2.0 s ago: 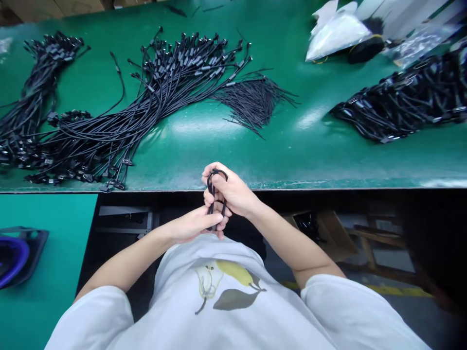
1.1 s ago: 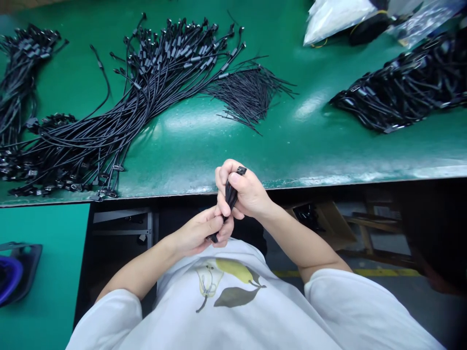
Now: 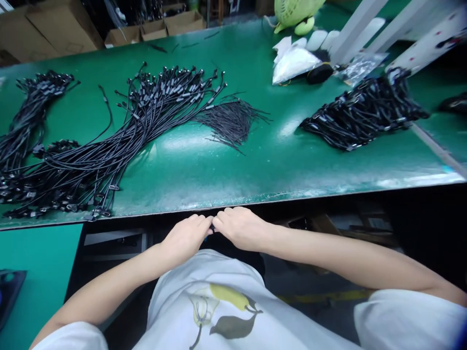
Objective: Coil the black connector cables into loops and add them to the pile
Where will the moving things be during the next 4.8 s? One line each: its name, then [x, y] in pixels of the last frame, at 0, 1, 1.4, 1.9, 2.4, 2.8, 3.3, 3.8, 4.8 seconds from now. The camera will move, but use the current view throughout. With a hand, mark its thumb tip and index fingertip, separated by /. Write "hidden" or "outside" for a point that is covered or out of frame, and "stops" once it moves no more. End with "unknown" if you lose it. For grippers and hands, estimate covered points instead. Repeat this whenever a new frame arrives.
black connector cable: [212, 225] [199, 185] [216, 180] [206, 175] [197, 169] [205, 181] [196, 195] [189, 190] [246, 180]
black twist tie: hidden [190, 183] hidden hidden hidden [206, 180] [196, 197] [188, 192] hidden
left hand: [209, 228]/[211, 229] [198, 188]/[208, 184] [197, 197]/[206, 195] [205, 212]/[205, 220] [198, 183]/[206, 169] [197, 204]/[211, 208] [201, 207]/[200, 191] [193, 192]/[203, 191] [233, 189]/[237, 190]
right hand: [217, 226]/[222, 227] [211, 190]/[211, 194] [202, 202]/[196, 199] [207, 216]/[215, 213] [199, 180]/[199, 182] [208, 185]/[207, 194] [202, 193]/[202, 201] [207, 196]/[211, 194] [280, 139]/[252, 167]

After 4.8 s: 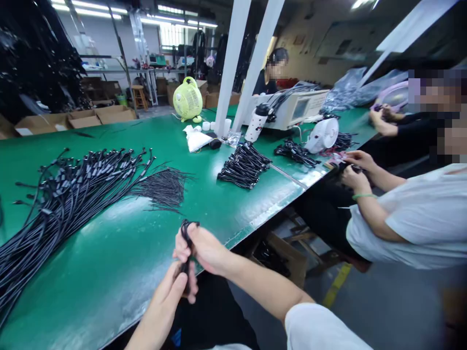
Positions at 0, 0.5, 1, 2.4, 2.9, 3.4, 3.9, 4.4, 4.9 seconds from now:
black connector cable: hidden hidden hidden outside [112, 302] [50, 322] [56, 287] [111, 309] [122, 311]
left hand: [177, 271]/[185, 264] [154, 274]/[163, 265] outside outside outside/[142, 327] outside outside/[51, 335] [94, 331]/[117, 334] [118, 326]/[133, 312]

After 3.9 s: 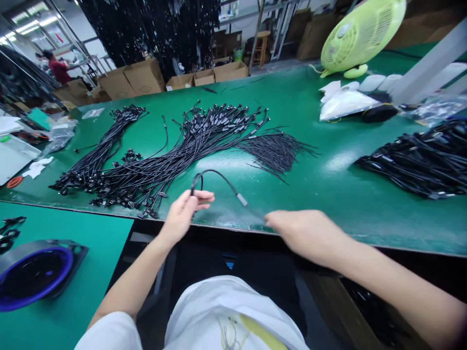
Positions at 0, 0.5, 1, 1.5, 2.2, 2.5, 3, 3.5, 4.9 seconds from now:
black connector cable: [208, 177] [231, 206] [237, 212] [231, 215] [230, 222] [226, 219] [210, 201] [231, 214] [253, 224]
left hand: [197, 196]/[207, 197] [225, 209]/[232, 221] [231, 218]/[236, 219] [224, 211]/[234, 215] [211, 234]/[232, 219] [208, 211]/[219, 212] [192, 202]/[201, 191] [230, 228]/[232, 234] unknown
right hand: [271, 222]/[271, 229] [241, 198]/[240, 207] [256, 195]/[248, 205] [239, 206]/[237, 202] [254, 210]/[248, 211] [254, 215]/[246, 212] [270, 217]/[261, 213] [263, 209]/[247, 210] [248, 248]/[238, 242]

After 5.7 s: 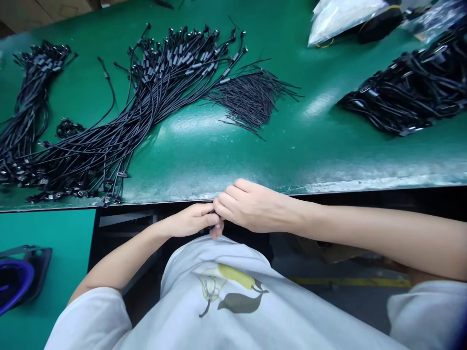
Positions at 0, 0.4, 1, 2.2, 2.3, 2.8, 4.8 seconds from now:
black connector cable: [217, 216] [218, 204] [221, 194] [208, 156] [210, 159] [206, 169] [192, 202]
black twist tie: hidden hidden hidden [232, 121] [212, 162] [203, 180] [193, 197]
left hand: [223, 216]/[218, 227] [217, 205]/[215, 215] [216, 196]/[215, 205] [204, 162]/[212, 167] [204, 164]/[211, 157] [200, 177]/[209, 166] [170, 171]/[204, 191]
right hand: [225, 208]/[229, 208] [225, 203]/[230, 204] [222, 200]/[229, 200] [233, 124]/[231, 129] [211, 155]/[209, 160] [209, 183]/[211, 187] [199, 200]/[204, 206]

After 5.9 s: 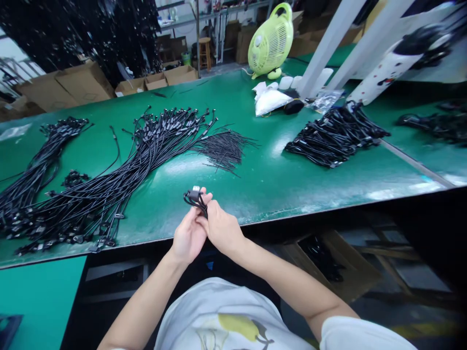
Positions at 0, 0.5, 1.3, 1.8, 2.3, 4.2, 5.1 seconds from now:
black connector cable: [198, 203] [212, 206] [257, 168] [341, 113] hidden hidden hidden
black twist tie: [203, 207] [214, 207] hidden hidden hidden hidden hidden
left hand: [199, 205]/[212, 196] [203, 198]/[209, 191] [212, 200]/[215, 186] [176, 208]/[180, 203] [118, 187]/[116, 181] [186, 206]/[196, 203] [175, 200]/[186, 199]
right hand: [199, 214]/[202, 203] [218, 215]/[223, 220] [254, 173]/[261, 174] [336, 123]/[343, 110] unknown

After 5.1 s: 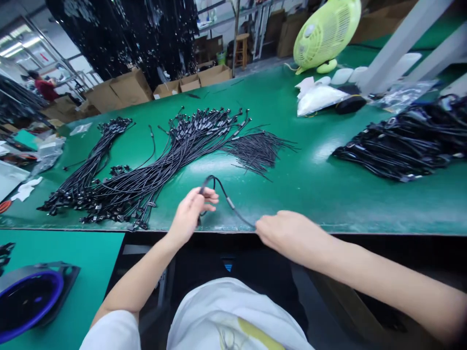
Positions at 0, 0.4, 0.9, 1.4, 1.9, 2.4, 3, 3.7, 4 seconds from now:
black connector cable: [217, 190] [233, 207] [219, 204] [194, 203] [230, 217] [229, 208] [232, 213] [242, 233] [233, 240]
left hand: [205, 196]/[214, 196] [220, 202]/[226, 211] [196, 193]/[203, 204] [166, 204]/[174, 199] [226, 227]/[231, 233] [214, 207]/[225, 220] [219, 212]/[230, 224] [233, 233]/[236, 252] [232, 234]/[229, 249]
right hand: [260, 227]/[267, 236] [237, 203]/[238, 205] [234, 212]/[230, 211] [277, 190]/[270, 190] [238, 230]/[243, 238] [240, 194]/[242, 206] [238, 192]/[234, 199] [255, 189]/[244, 202] [234, 248]/[241, 242]

